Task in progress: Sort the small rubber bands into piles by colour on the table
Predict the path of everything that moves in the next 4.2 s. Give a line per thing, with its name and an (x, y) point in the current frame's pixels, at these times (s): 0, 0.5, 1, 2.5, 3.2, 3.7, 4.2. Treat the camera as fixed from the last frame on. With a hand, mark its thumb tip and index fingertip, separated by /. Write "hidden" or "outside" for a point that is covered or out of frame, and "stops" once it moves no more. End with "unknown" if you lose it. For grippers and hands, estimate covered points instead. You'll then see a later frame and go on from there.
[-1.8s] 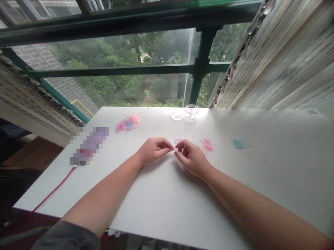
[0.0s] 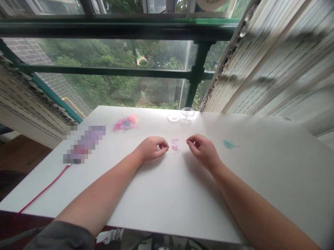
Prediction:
small pink rubber band: (187, 141) (203, 143) hidden hidden hidden hidden hidden
left hand: (166, 149)/(168, 150) (170, 152)/(170, 151) (175, 153)/(174, 154) (175, 148)/(173, 147) (176, 144)/(176, 138) (153, 133)/(156, 131) (153, 134)/(156, 132)
right hand: (190, 143)/(188, 144) (206, 144)/(203, 144) (213, 139)/(210, 139) (189, 165)/(197, 171) (188, 169)/(195, 175) unknown

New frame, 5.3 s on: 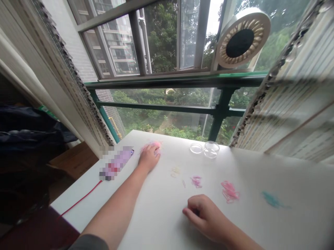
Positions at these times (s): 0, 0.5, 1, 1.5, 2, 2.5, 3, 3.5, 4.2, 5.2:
small pale yellow rubber band: hidden hidden hidden hidden (157, 137) (154, 144) (194, 180) (194, 182) (194, 186) (176, 164)
left hand: (158, 154)/(159, 149) (158, 149)/(158, 146) (160, 147)/(163, 146) (160, 146)/(160, 148) (158, 139)/(157, 140) (154, 143)/(154, 144) (191, 183)/(193, 183) (191, 183)/(194, 183) (192, 187)/(194, 186) (175, 163)/(175, 166)
right hand: (186, 212)/(198, 218) (186, 210)/(198, 218) (186, 210)/(197, 217) (185, 211)/(196, 218) (186, 211)/(198, 219) (187, 212)/(198, 220) (197, 190)/(198, 182) (196, 189)/(196, 186) (197, 188)/(197, 193) (197, 190)/(199, 199)

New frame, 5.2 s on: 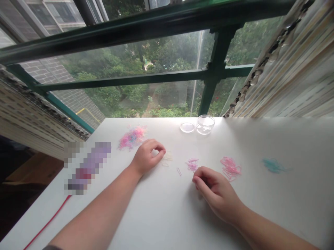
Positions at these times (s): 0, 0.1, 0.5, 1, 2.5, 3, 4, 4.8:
left hand: (164, 152)/(165, 154) (164, 153)/(165, 155) (162, 155)/(166, 149) (164, 161)/(171, 150) (165, 158)/(168, 150) (159, 150)/(163, 146) (156, 148)/(159, 143) (121, 155)/(120, 149)
right hand: (195, 179)/(199, 188) (195, 179)/(198, 188) (195, 180)/(196, 186) (187, 197)/(182, 182) (197, 207)/(184, 209) (202, 199)/(209, 205) (203, 202)/(207, 207) (203, 201)/(209, 207)

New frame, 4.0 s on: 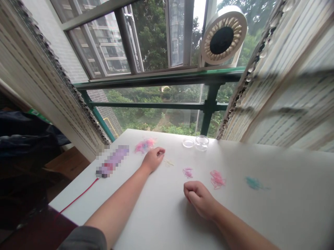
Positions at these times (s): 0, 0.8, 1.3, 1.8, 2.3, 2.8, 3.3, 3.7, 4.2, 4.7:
small lilac rubber band: hidden (137, 153) (143, 152) (145, 149) (183, 165) (188, 172) stops
left hand: (163, 155)/(165, 152) (136, 156)/(136, 152) (142, 153)/(142, 155) (145, 150)/(145, 151) (182, 164)/(182, 164) (187, 172)/(185, 173) (186, 173)/(186, 171) stops
right hand: (191, 197)/(193, 200) (191, 197)/(194, 201) (191, 198)/(193, 202) (189, 199)/(189, 203) (195, 177)/(194, 177) (190, 173)/(188, 172) (191, 172)/(189, 174) (191, 172)/(189, 174) (191, 174)/(190, 176) (192, 174)/(191, 178)

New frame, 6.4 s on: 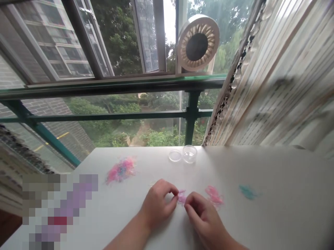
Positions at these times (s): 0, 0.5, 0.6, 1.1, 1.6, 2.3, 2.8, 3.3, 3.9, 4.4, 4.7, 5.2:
small pinkish-purple rubber band: hidden hidden hidden hidden hidden hidden hidden hidden (112, 186) (134, 183) (179, 179) (183, 194)
left hand: (175, 197)/(179, 197) (176, 196)/(180, 196) (176, 196)/(180, 195) (176, 197)/(180, 195) (176, 197)/(180, 194) (145, 188)/(145, 187) (115, 190)/(107, 181) (118, 191)/(110, 184) (122, 190)/(116, 185) (133, 186)/(133, 184) (176, 182)/(177, 180) (180, 195)/(181, 195)
right hand: (186, 206)/(188, 212) (195, 222)/(205, 223) (196, 224)/(205, 224) (197, 226)/(205, 226) (196, 225)/(205, 225) (192, 222)/(201, 223) (192, 220)/(201, 223) (191, 221)/(201, 223) (191, 221)/(201, 223) (190, 220)/(199, 223) (187, 220)/(197, 225) (186, 200)/(186, 192)

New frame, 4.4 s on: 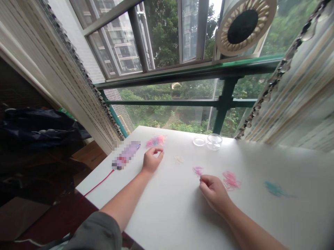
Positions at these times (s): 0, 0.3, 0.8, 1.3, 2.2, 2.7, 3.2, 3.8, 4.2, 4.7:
small pinkish-purple rubber band: (163, 151) (198, 155) (200, 167) (202, 172) (200, 175) (201, 172) (198, 163) (201, 168) hidden hidden
left hand: (162, 152)/(162, 151) (196, 157)/(196, 156) (197, 167)/(198, 167) (197, 173)/(200, 174) (197, 175)/(199, 175) (198, 171)/(199, 172) (195, 163)/(197, 163) (197, 168)/(201, 168) (198, 170)/(203, 168) (201, 173)/(203, 163)
right hand: (202, 185)/(209, 189) (199, 184)/(207, 189) (201, 171)/(202, 167) (202, 171)/(202, 174) (202, 173)/(202, 178) (202, 173)/(203, 178) (200, 181)/(208, 189) (197, 195)/(208, 199) stops

